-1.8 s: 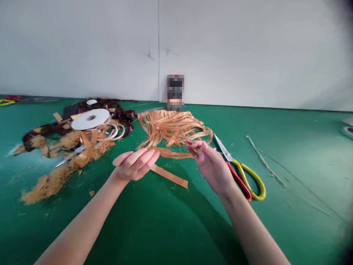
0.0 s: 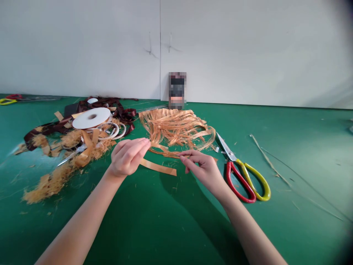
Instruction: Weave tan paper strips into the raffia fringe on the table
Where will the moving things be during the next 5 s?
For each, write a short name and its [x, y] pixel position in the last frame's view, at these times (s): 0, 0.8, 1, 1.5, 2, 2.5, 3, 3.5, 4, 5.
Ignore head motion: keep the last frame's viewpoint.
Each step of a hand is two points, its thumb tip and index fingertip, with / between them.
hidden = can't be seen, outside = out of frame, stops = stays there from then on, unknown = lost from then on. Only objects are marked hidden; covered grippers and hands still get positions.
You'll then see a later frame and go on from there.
tan ribbon strip with frayed end: [147, 163] [147, 163] [147, 163] [146, 160] [146, 161] [147, 161] [145, 161] [142, 164] [140, 177] [130, 186]
left hand: [146, 145]/[152, 144] [148, 146]/[154, 146] [148, 145]/[151, 146] [143, 144]/[150, 144] [146, 144]/[149, 147] [143, 146]/[149, 148] [143, 145]/[148, 148] [133, 136]/[144, 134] [153, 141]/[156, 142] [151, 140]/[158, 143]
right hand: [181, 158]/[186, 174] [185, 154]/[189, 167] [204, 143]/[212, 164] [179, 161]/[180, 161] [210, 145]/[207, 156] [185, 158]/[183, 164] [180, 162]/[178, 153] [200, 164]/[198, 173] [205, 156]/[207, 160] [206, 139]/[201, 157]

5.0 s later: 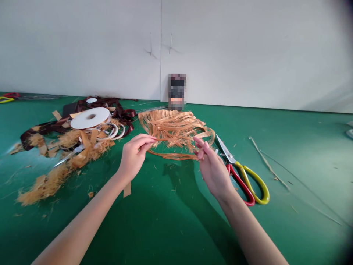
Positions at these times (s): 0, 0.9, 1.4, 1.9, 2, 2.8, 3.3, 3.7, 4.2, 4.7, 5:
tan ribbon strip with frayed end: [127, 188] [146, 146] [130, 156] [125, 156] [123, 155] [117, 157] [139, 154] [118, 157] [137, 162] [176, 184] [176, 169]
left hand: [150, 142]/[157, 145] [145, 146]/[151, 142] [168, 161]/[169, 161] [163, 152]/[166, 157] [160, 149]/[164, 154] [153, 145]/[157, 146] [176, 164]/[176, 175] [150, 138]/[140, 144] [168, 159]/[153, 165] [163, 150]/[156, 156] [163, 151]/[165, 161]
right hand: [205, 142]/[200, 159] [174, 163]/[172, 169] [202, 159]/[201, 164] [183, 161]/[182, 152] [184, 158]/[182, 159] [217, 148]/[220, 154] [181, 165]/[178, 168] [210, 154]/[205, 150] [174, 170]/[170, 147] [171, 166]/[175, 170] [179, 158]/[179, 161]

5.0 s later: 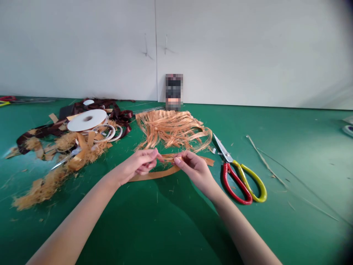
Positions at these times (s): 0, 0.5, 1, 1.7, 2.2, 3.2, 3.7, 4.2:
tan ribbon strip with frayed end: [173, 170] [186, 177] [209, 156] [212, 155] [195, 167] [194, 166] stops
left hand: [159, 152]/[161, 162] [150, 148]/[143, 159] [131, 113]/[126, 116] [143, 141]/[137, 152] [146, 146]/[146, 148] [144, 144]/[155, 140] [132, 142]/[119, 146] [138, 144]/[152, 135]
right hand: [175, 159]/[175, 162] [176, 160]/[181, 166] [188, 134]/[194, 139] [195, 125]/[197, 131] [190, 139]/[186, 147] [190, 140]/[184, 152] stops

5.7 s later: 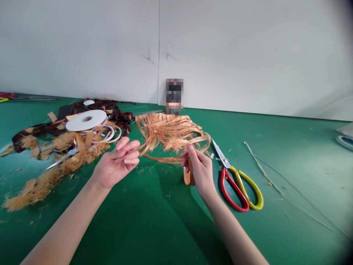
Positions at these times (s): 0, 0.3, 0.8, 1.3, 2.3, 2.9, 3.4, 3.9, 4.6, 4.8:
tan ribbon strip with frayed end: [190, 171] [190, 171] [184, 167] [192, 177] [200, 175] [199, 176] [200, 184] [204, 177] [188, 190] [196, 182]
left hand: [129, 153]/[118, 150] [126, 144]/[110, 143] [145, 161]/[149, 167] [129, 144]/[117, 140] [124, 143]/[109, 139] [153, 164]/[150, 176] [124, 142]/[111, 139] [151, 159]/[153, 157] [165, 174]/[166, 174] [154, 161]/[147, 168]
right hand: [189, 145]/[182, 158] [185, 146]/[180, 159] [185, 146]/[182, 159] [187, 147]/[185, 154] [201, 145]/[196, 148] [198, 144]/[194, 151] [193, 156]/[193, 165] [199, 145]/[212, 164] [173, 167]/[171, 180] [187, 149]/[181, 157]

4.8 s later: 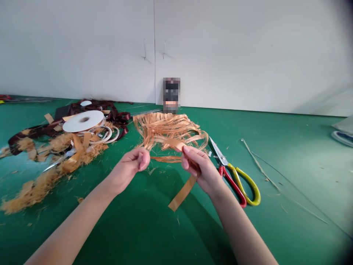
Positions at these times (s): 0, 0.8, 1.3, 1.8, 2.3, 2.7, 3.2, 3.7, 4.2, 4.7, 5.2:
tan ribbon strip with frayed end: [192, 180] [198, 175] [201, 174] [197, 181] [198, 184] [176, 176] [167, 181] [166, 182] [185, 161] [211, 176] [194, 176]
left hand: [150, 159]/[144, 166] [143, 150]/[144, 153] [134, 143]/[131, 149] [124, 143]/[115, 141] [156, 164]/[151, 178] [156, 157]/[156, 152] [156, 162]/[161, 160] [145, 154]/[147, 154] [118, 141]/[120, 141] [97, 139]/[100, 142] [149, 154]/[140, 133]
right hand: [183, 147]/[177, 155] [191, 142]/[192, 155] [194, 143]/[195, 153] [188, 150]/[189, 157] [192, 155]/[180, 139] [160, 179]/[158, 149] [155, 185]/[156, 155] [151, 188]/[153, 158] [172, 158]/[170, 151] [211, 143]/[208, 148] [182, 149]/[182, 156]

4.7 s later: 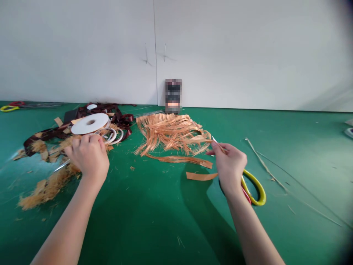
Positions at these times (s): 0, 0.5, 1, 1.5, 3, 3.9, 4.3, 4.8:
tan ribbon strip with frayed end: [213, 175] [195, 174] [191, 176] [203, 174] [188, 175] [199, 167] [198, 167] [203, 169]
left hand: [103, 140]/[106, 143] [152, 153]/[143, 134] [142, 144]/[136, 154] [123, 144]/[113, 142] [155, 155]/[155, 165] [128, 140]/[119, 144] [149, 152]/[153, 154] [132, 141]/[128, 148]
right hand: [212, 142]/[210, 147] [183, 149]/[183, 155] [180, 149]/[176, 155] [194, 143]/[192, 149] [176, 151]/[171, 157] [192, 144]/[190, 149] [191, 143]/[187, 146] [199, 142]/[196, 145]

